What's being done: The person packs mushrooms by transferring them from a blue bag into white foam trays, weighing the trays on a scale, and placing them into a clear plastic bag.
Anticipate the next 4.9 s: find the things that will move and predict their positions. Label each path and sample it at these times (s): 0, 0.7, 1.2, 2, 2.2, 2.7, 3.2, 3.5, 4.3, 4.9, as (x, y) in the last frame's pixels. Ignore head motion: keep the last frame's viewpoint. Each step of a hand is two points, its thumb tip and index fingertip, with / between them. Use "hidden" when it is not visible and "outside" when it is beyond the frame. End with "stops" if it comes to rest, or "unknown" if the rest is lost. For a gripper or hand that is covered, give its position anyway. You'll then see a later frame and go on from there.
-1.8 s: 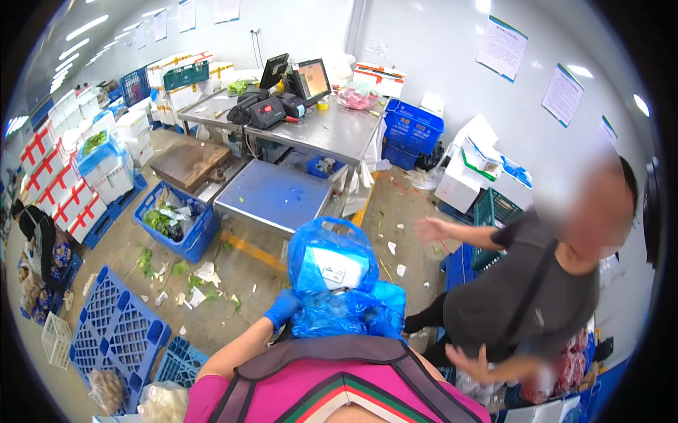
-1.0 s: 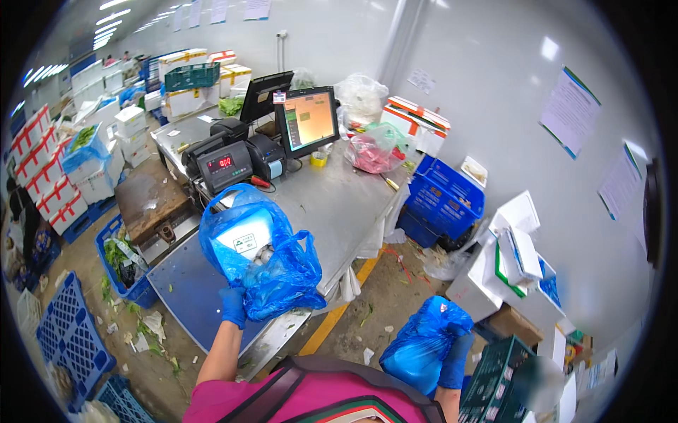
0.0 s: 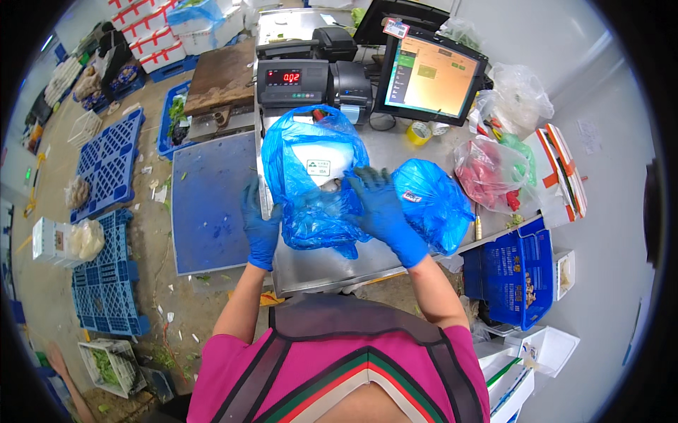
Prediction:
blue plastic bag: (315, 185) (309, 217) (316, 190) (316, 190) (316, 190) (316, 190) (316, 190) (316, 190) (316, 190) (311, 187)
blue mushroom basket with folded paper cover: (320, 178) (313, 190) (313, 190) (313, 190) (313, 190) (313, 190) (313, 190) (313, 190) (313, 190) (307, 184)
blue plastic bag with sticker: (432, 204) (432, 204) (432, 204) (432, 204) (434, 203) (422, 214) (427, 210) (417, 214) (425, 214) (438, 208)
left hand: (285, 202)/(267, 182) (292, 209)/(297, 192) (297, 181)/(301, 147) (326, 213)/(327, 192) (384, 225)/(389, 202) (432, 224)/(431, 208) (417, 221)/(415, 216) (418, 226)/(418, 212) (415, 234)/(421, 226) (278, 224)/(271, 215)
right hand: (356, 215)/(356, 182) (322, 211)/(319, 199) (324, 161)/(317, 143) (435, 249)/(441, 238) (460, 219)/(477, 207) (455, 208)/(455, 210) (489, 204)/(491, 201) (461, 195)/(457, 181) (466, 188)/(459, 173) (347, 185)/(364, 160)

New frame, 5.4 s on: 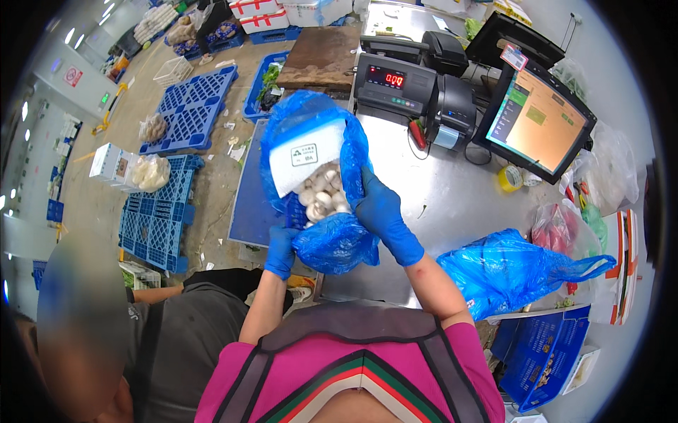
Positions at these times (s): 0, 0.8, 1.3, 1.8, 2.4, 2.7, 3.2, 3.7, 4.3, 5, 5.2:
blue plastic bag: (318, 185) (279, 203) (273, 202) (276, 209) (283, 232) (287, 262) (425, 158) (397, 163) stops
blue mushroom basket with folded paper cover: (316, 182) (278, 205) (271, 204) (275, 211) (227, 211) (212, 187) (273, 201) (275, 194) stops
blue plastic bag with sticker: (506, 273) (506, 273) (506, 273) (506, 273) (506, 273) (506, 273) (506, 273) (489, 274) (479, 281) (475, 270) (470, 269)
left hand: (299, 234)/(303, 226) (263, 230)/(262, 225) (251, 223)/(243, 214) (263, 210)/(262, 207) (219, 224)/(218, 217) (204, 203)/(200, 202) (255, 205)/(258, 198) (408, 257)/(423, 238) (446, 320)/(465, 297) (445, 286)/(454, 261) (439, 280)/(447, 232)
right hand: (352, 197)/(364, 166) (308, 190)/(309, 175) (276, 179)/(267, 154) (275, 165)/(272, 162) (303, 189)/(300, 190) (372, 235)/(371, 233) (452, 217)/(461, 201) (513, 283)/(521, 276) (456, 334)/(451, 330) (478, 281)/(494, 270) (517, 286)/(513, 281)

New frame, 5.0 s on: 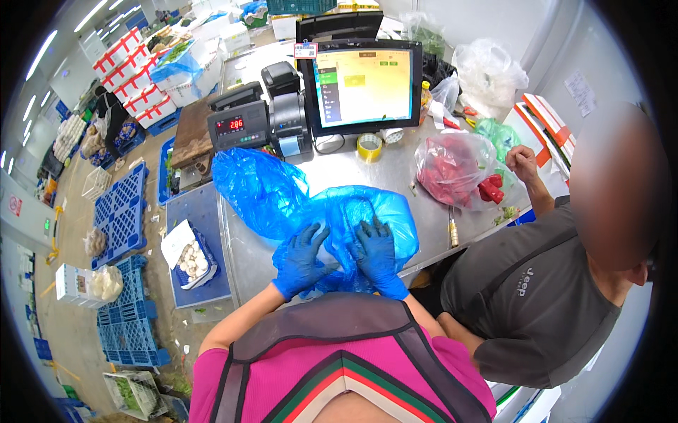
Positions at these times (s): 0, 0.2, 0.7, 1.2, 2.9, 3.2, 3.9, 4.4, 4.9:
blue plastic bag with sticker: (355, 235) (360, 237) (306, 267) (296, 287) (286, 264) stops
paper-wrapped mushroom basket with black handles: (360, 227) (360, 227) (296, 258) (274, 264) (267, 239) stops
left hand: (327, 260)/(320, 236) (330, 260)/(319, 218) (290, 219)/(287, 223) (234, 286)/(237, 261) (262, 237)/(260, 233) (264, 229)/(263, 224) (258, 234)/(259, 225) (262, 237)/(263, 218) (260, 239)/(259, 224)
right hand: (355, 241)/(365, 224) (412, 227)/(407, 224) (371, 254)/(372, 257) (346, 309)/(354, 291) (277, 248)/(278, 235) (282, 232)/(284, 229) (264, 236)/(267, 231) (270, 229)/(267, 230) (268, 227)/(267, 228)

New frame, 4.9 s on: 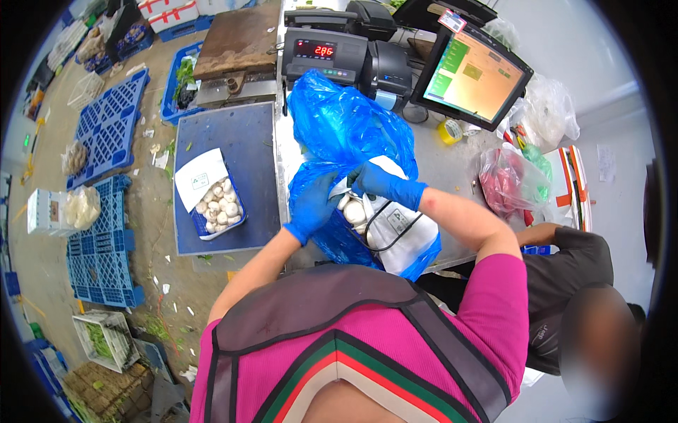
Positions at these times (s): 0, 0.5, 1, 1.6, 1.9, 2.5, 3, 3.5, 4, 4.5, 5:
paper-wrapped mushroom basket with black handles: (388, 217) (388, 217) (388, 217) (388, 217) (388, 217) (391, 230) (391, 224) (389, 226) (381, 230) (383, 237) (383, 237)
curved knife with pale handle: (492, 234) (492, 234) (492, 234) (492, 234) (492, 234) (492, 234) (492, 234) (491, 238) (473, 240) (365, 237) (341, 279)
left hand: (344, 203)/(346, 185) (365, 211)/(359, 191) (226, 210)/(219, 195) (346, 183)/(341, 177) (347, 185)/(339, 173) (354, 217)/(340, 180) (318, 229)/(323, 221) (330, 216)/(332, 209) (316, 238)/(324, 223) (301, 235)/(304, 232) (332, 239)/(345, 207)
right hand: (355, 190)/(351, 190) (385, 178)/(385, 162) (347, 219)/(346, 205) (344, 174)/(347, 169) (346, 169)/(348, 167) (357, 187)/(353, 184) (327, 215)/(324, 202) (493, 252)/(497, 254) (454, 256)/(452, 247) (358, 256)/(368, 244) (340, 282)/(354, 279)

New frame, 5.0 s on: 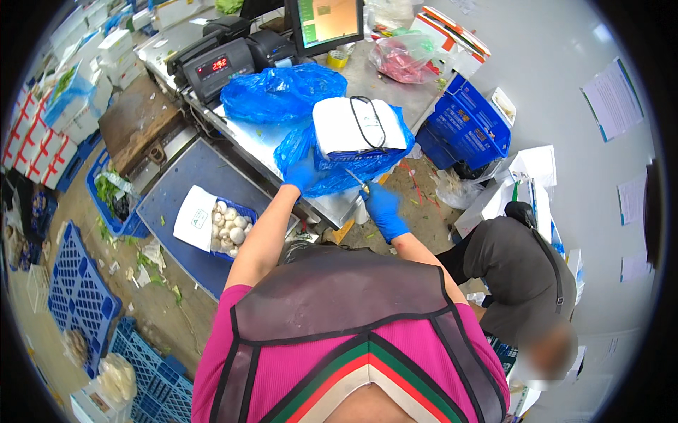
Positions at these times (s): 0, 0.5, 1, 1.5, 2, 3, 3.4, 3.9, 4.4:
blue plastic bag with sticker: (337, 159) (332, 161) (330, 173) (334, 168) (341, 169) stops
curved knife with pale handle: (359, 184) (353, 180) (390, 175) (333, 131) (369, 177) (373, 163) (407, 112) hidden hidden
left hand: (327, 170)/(316, 144) (308, 174)/(310, 172) (294, 179)/(297, 167) (316, 165)/(308, 149) (323, 157)/(322, 154) (305, 161)/(304, 161) (291, 159)/(288, 159) (313, 155)/(310, 150) (292, 157)/(281, 152)
right hand: (360, 194)/(366, 184) (353, 191)/(356, 189) (380, 197)/(386, 188) (326, 145)/(322, 142) (358, 184)/(352, 194) (364, 150)/(365, 162) (397, 116)/(399, 119) (339, 158)/(340, 157) (363, 137)/(361, 131)

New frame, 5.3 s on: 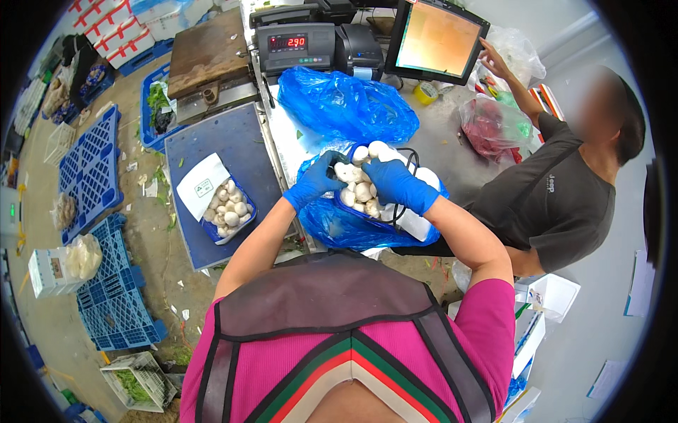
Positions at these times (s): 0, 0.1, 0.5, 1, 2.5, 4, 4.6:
handful of white mushrooms: (345, 172) (339, 172) (294, 186) (225, 208) hidden hidden hidden
handful of white mushrooms: (379, 161) (379, 161) (367, 171) (365, 171) (251, 213) (230, 205) hidden
left hand: (345, 187)/(347, 163) (342, 186)/(341, 161) (302, 200)/(298, 175) (232, 206)/(226, 203) (222, 218)/(228, 213) (347, 174)/(360, 154) (369, 171)/(375, 161)
right hand: (371, 183)/(370, 175) (368, 188)/(368, 178) (362, 189)/(364, 179) (368, 180)/(369, 174) (249, 231)/(247, 211) (356, 203)/(354, 197) (347, 210)/(341, 205)

